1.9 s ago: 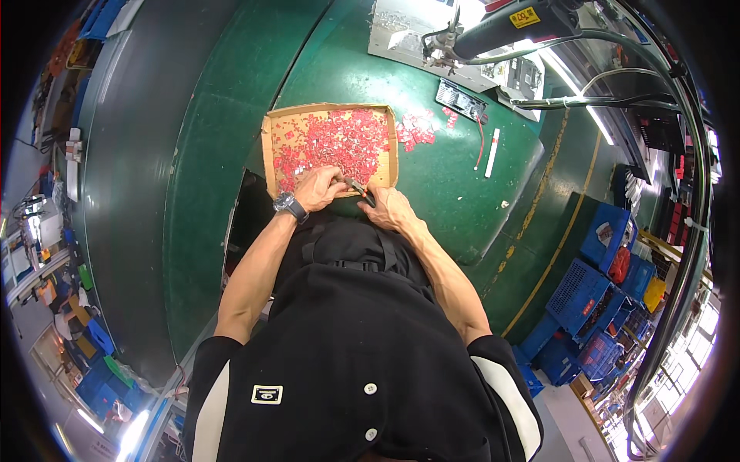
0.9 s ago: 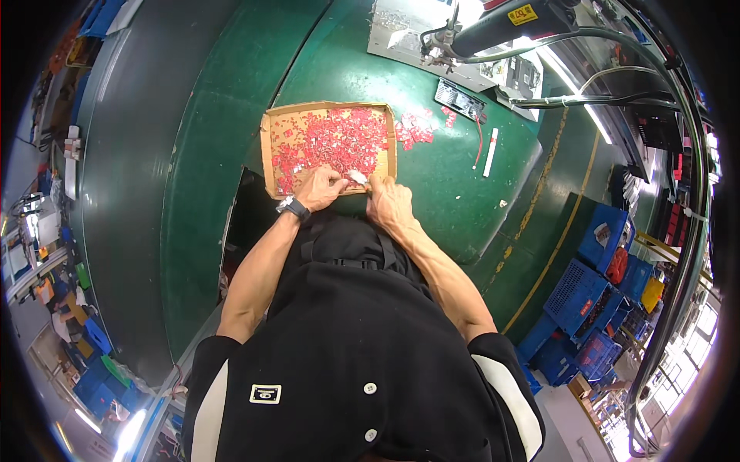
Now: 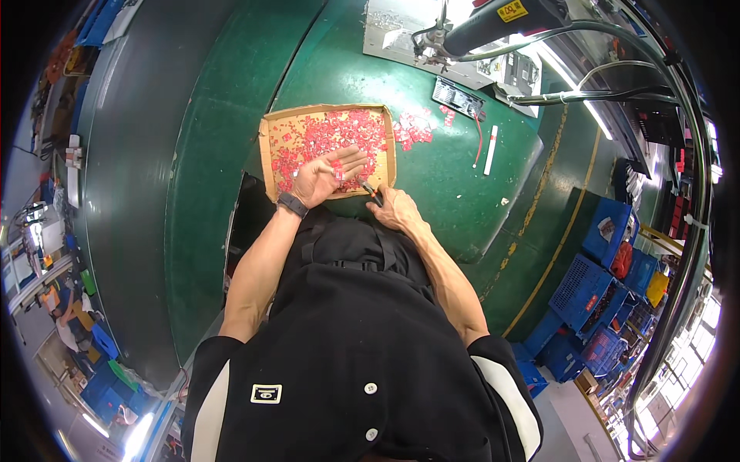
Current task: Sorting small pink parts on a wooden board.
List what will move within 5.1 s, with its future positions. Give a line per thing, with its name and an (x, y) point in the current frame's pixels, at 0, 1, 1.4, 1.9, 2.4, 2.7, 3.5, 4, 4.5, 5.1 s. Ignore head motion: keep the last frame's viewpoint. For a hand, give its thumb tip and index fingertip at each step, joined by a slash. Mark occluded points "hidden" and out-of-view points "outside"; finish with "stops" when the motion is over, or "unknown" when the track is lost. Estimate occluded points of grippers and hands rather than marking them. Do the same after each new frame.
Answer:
left hand: (336, 162)/(357, 151) (301, 147)/(301, 142) (303, 173)/(300, 159) (306, 169)/(303, 162) (313, 162)/(308, 154) (303, 153)/(301, 155) (390, 137)/(387, 128) (286, 180)/(280, 165) (300, 183)/(292, 164) (316, 158)/(316, 153)

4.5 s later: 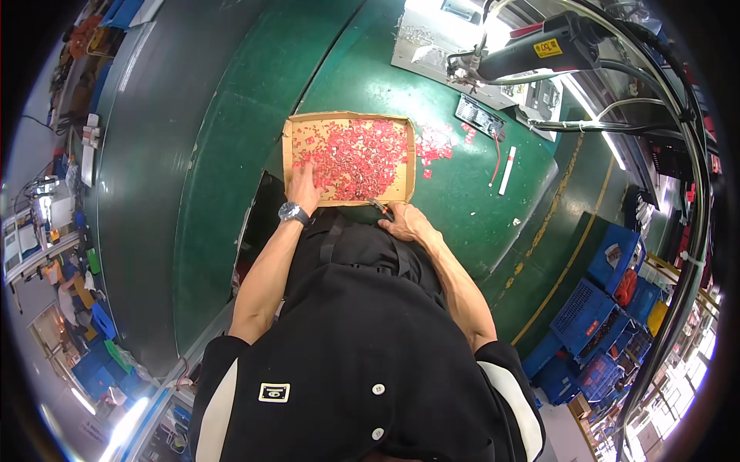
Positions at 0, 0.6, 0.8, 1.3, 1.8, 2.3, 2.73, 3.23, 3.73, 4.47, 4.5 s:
small cutting pliers: (383, 209) (382, 210) (377, 201) (378, 195) (376, 196) (377, 197) (387, 194) (387, 205) stops
small pink circuit board pieces: hidden (341, 164) (340, 168) (351, 175) (356, 178) (358, 179) (344, 174) (351, 174) hidden hidden hidden
left hand: (317, 187)/(311, 168) (337, 164)/(336, 159) (335, 170)/(340, 164) (347, 179)/(353, 168) (351, 181)/(358, 170) (354, 180)/(360, 171) (340, 173)/(348, 165) (333, 149)/(367, 155) (379, 127)/(388, 123) (316, 177)/(310, 169) (317, 177)/(311, 169)
right hand: (379, 223)/(389, 212) (377, 222)/(386, 212) (371, 214)/(380, 204) (371, 207)/(385, 200) (369, 208)/(383, 202) (369, 207)/(381, 200) (384, 205)/(398, 195) (382, 216)/(395, 209) stops

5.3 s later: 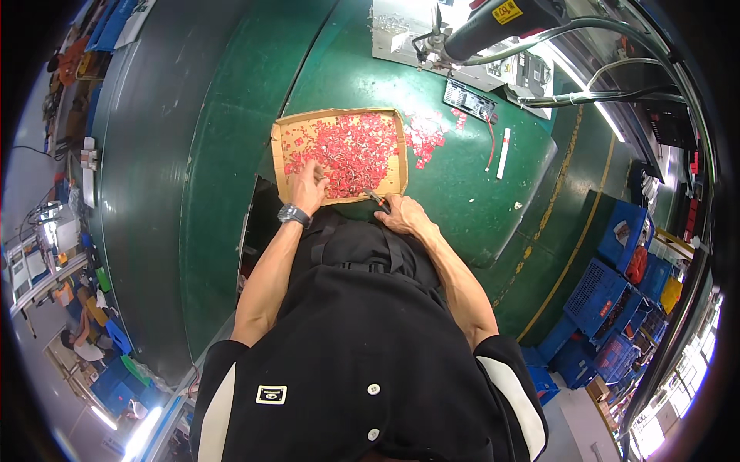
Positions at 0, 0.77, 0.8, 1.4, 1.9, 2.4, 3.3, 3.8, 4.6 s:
small pink circuit board pieces: hidden (330, 169) (329, 172) (344, 169) (358, 160) hidden hidden hidden hidden
left hand: (326, 179)/(321, 168) (324, 165)/(335, 165) (323, 164)/(334, 166) (325, 146)/(354, 147) (357, 141)/(369, 139) (342, 142)/(342, 135) (344, 179)/(345, 179) (350, 183)/(351, 183) (333, 182)/(324, 178)

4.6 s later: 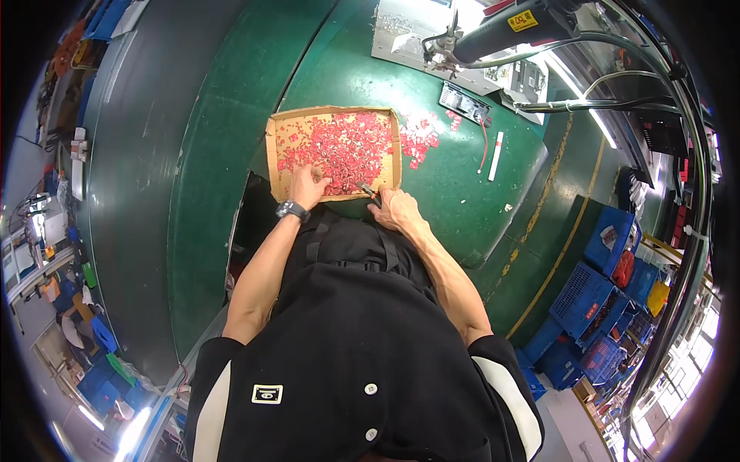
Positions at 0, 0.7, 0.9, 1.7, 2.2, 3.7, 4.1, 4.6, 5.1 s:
small cutting pliers: (373, 195) (367, 195) (365, 191) (356, 192) (366, 192) (370, 193) (371, 193) (376, 183) (379, 199)
left hand: (325, 179)/(317, 175) (332, 178)/(327, 176) (336, 180)/(330, 181) (339, 191)/(331, 193) (339, 184)/(333, 190) (347, 183)/(342, 187) (347, 183)/(342, 187) (345, 178)/(341, 187) (396, 157)/(392, 167)
right hand: (370, 206)/(383, 198) (364, 206)/(375, 196) (362, 204)/(373, 193) (370, 203)/(370, 194) (358, 201)/(374, 195) (367, 205)/(376, 196) (367, 205)/(375, 196) (379, 194)/(386, 183) (380, 209)/(390, 201)

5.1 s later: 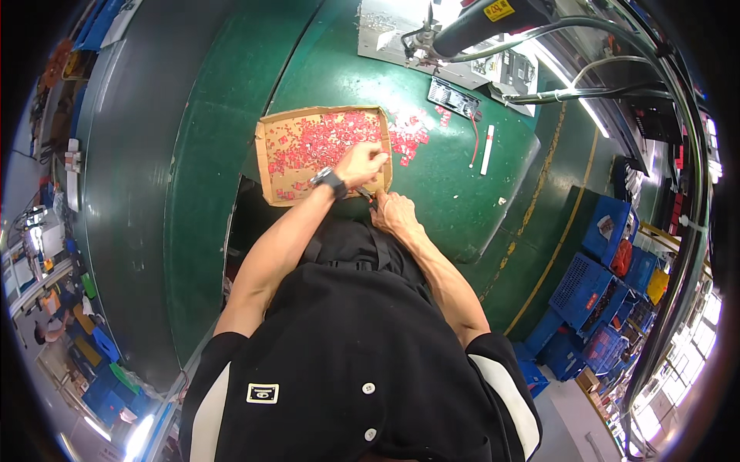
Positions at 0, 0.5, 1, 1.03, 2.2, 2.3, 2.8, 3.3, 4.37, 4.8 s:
small cutting pliers: (370, 198) (365, 198) (371, 197) (371, 197) (359, 201) (359, 199) (349, 187) (352, 189) (356, 193) (355, 198)
left hand: (385, 155)/(381, 165) (367, 133)/(371, 120) (277, 167)/(272, 159) (279, 166)/(274, 157) (304, 152)/(297, 148) (305, 153)/(299, 151) (322, 176)/(326, 177) (323, 173)/(328, 175) (295, 145)/(294, 142) (305, 140)/(301, 136)
right hand: (371, 208)/(381, 199) (364, 209)/(375, 202) (367, 208)/(379, 198) (367, 208)/(379, 198) (356, 209)/(364, 199) (356, 209)/(365, 199) (345, 198)/(358, 190) (347, 200)/(360, 193) (356, 204)/(364, 194) (356, 210)/(366, 200)

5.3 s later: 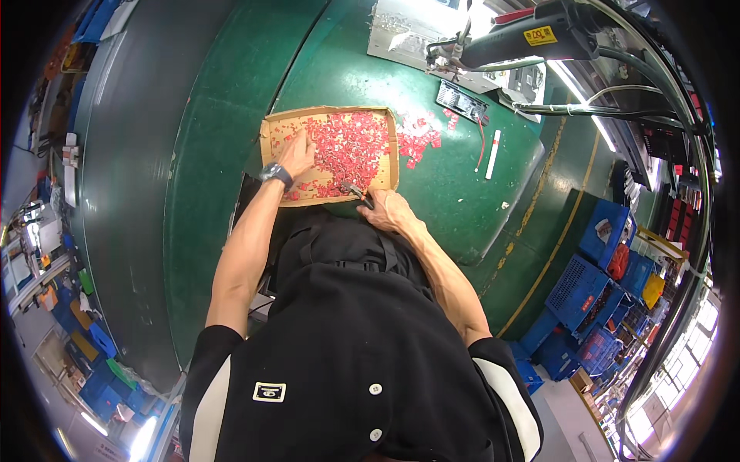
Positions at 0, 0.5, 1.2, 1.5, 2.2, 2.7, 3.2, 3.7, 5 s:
small pink circuit board pieces: hidden (330, 159) (333, 160) (333, 160) (342, 168) hidden hidden hidden hidden
left hand: (314, 143)/(307, 138) (326, 159)/(326, 164) (329, 162)/(328, 165) (329, 162)/(328, 165) (339, 166)/(334, 174) (282, 151)/(290, 150) (290, 142)/(281, 137) (335, 139)/(337, 141) (301, 157)/(294, 148)
right hand: (361, 208)/(369, 197) (350, 196)/(364, 190) (350, 197)/(361, 194) (351, 197)/(362, 194) (352, 201)/(366, 198) (360, 207)/(371, 197) stops

